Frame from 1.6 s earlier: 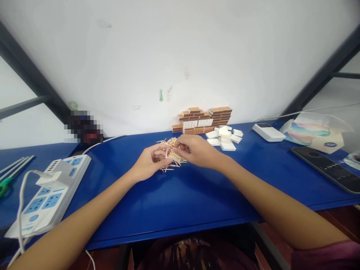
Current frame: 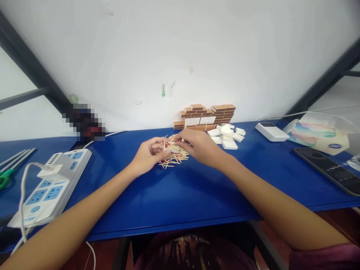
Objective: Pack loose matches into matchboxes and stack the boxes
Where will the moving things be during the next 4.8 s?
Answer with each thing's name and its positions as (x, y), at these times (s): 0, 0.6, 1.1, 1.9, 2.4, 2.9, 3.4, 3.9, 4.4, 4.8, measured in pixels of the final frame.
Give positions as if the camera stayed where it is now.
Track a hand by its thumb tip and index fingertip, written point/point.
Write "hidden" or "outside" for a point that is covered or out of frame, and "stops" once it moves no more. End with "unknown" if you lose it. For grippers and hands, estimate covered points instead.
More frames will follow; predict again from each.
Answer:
right hand: (179, 142)/(176, 144) (174, 144)/(173, 146) (178, 142)/(178, 142) (178, 139)/(177, 141) (178, 142)/(176, 138) (178, 143)/(178, 144) (179, 143)/(182, 144) (177, 144)/(180, 146) (178, 149)/(179, 147) (178, 148)/(179, 149)

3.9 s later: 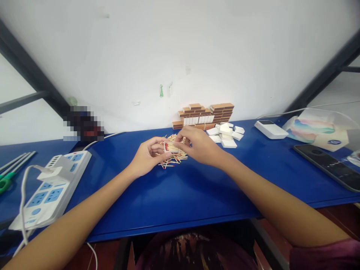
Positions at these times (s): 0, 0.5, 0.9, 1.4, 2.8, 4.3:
white matchbox tray filled with matches: (171, 148) (171, 149) (172, 149) (172, 150) (173, 152) (175, 155)
left hand: (173, 155)/(169, 144) (173, 156)/(170, 145) (173, 157)/(170, 145) (174, 158)/(170, 147) (174, 160)/(172, 148) (176, 161)/(174, 151)

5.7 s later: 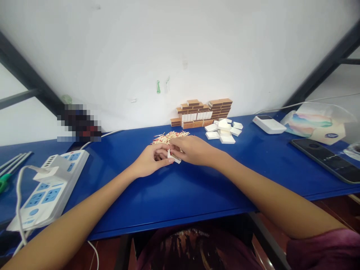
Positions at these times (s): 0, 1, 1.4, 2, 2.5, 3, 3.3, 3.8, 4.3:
white matchbox tray filled with matches: (174, 155) (171, 152) (170, 146) (174, 149) (159, 136) (163, 139) (165, 141) (172, 148) (173, 149)
red-tipped wooden match: hidden hidden hidden hidden hidden (190, 149) (190, 150) (174, 148) (174, 148)
left hand: (175, 161)/(175, 152) (173, 156)/(173, 147) (170, 150)/(169, 140) (176, 158)/(174, 144) (161, 143)/(157, 132) (166, 148)/(163, 136) (167, 149)/(164, 137) (176, 156)/(172, 144) (176, 158)/(173, 146)
right hand: (173, 151)/(175, 153) (173, 147)/(173, 148) (175, 134)/(174, 137) (180, 155)/(174, 146) (192, 143)/(194, 146) (195, 146)/(194, 148) (195, 147)/(198, 149) (179, 147)/(179, 150) (180, 146)/(181, 149)

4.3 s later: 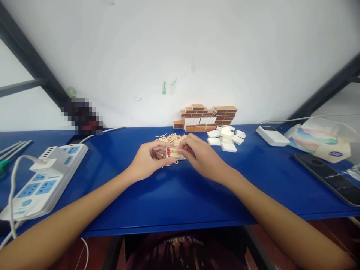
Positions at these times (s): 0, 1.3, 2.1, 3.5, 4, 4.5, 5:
white matchbox tray filled with matches: (174, 151) (173, 153) (165, 142) (173, 152) (171, 150) (168, 148) (164, 143)
red-tipped wooden match: hidden hidden (186, 149) (174, 151) (172, 150) hidden hidden
left hand: (176, 161)/(174, 148) (177, 162)/(175, 151) (168, 149)/(164, 139) (175, 161)/(172, 150) (174, 159)/(171, 148) (170, 154)/(167, 143) (166, 150)/(163, 137)
right hand: (181, 149)/(182, 152) (179, 152)/(180, 155) (191, 147)/(193, 150) (178, 153)/(177, 155) (180, 154)/(174, 155) (189, 144)/(184, 145) (190, 144)/(186, 144)

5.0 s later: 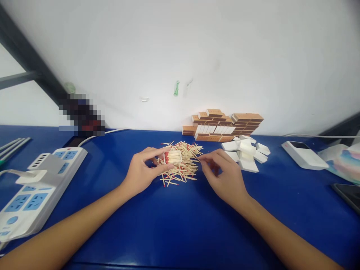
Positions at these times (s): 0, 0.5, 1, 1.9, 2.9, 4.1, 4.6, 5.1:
white matchbox tray filled with matches: (173, 157) (168, 156) (167, 147) (168, 151) (168, 151) (174, 157) stops
orange-brown matchbox sleeve: (241, 116) (241, 116) (241, 116) (241, 118) (240, 117) (190, 149) (194, 154) (191, 154)
left hand: (174, 166)/(171, 149) (165, 162)/(168, 145) (166, 153)/(164, 141) (165, 154)/(165, 142) (166, 156)/(166, 142) (172, 163)/(172, 151) (173, 167)/(173, 152) (174, 167)/(173, 152)
right hand: (204, 161)/(199, 161) (202, 165)/(196, 161) (225, 143)/(220, 143) (242, 125)/(246, 123) (232, 117)/(246, 116) (191, 159)/(195, 149) (186, 159)/(192, 140) (184, 163)/(189, 145)

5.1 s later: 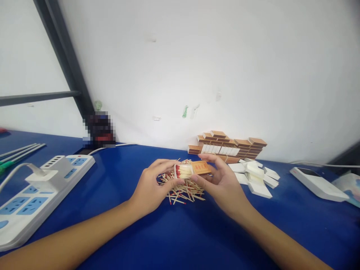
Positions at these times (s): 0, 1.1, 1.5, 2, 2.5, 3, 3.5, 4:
white matchbox tray filled with matches: (184, 171) (190, 180) hidden hidden hidden hidden hidden hidden
orange-brown matchbox sleeve: (201, 168) (206, 179) (193, 186) (175, 155) (181, 149) (184, 149) stops
empty white matchbox tray: (255, 171) (255, 171) (255, 171) (255, 171) (255, 171) (255, 169) (255, 168) (210, 195)
left hand: (183, 180)/(182, 165) (193, 192)/(192, 171) (191, 200)/(197, 171) (178, 164)/(176, 154) (182, 152)/(175, 151) (167, 150)/(160, 153) (162, 154)/(158, 154) (185, 180)/(176, 170)
right hand: (194, 175)/(198, 159) (194, 187)/(192, 168) (187, 206)/(186, 164) (197, 182)/(196, 160) (226, 155)/(220, 152) (230, 152)/(226, 156) (252, 171)/(259, 168) (217, 202)/(220, 192)

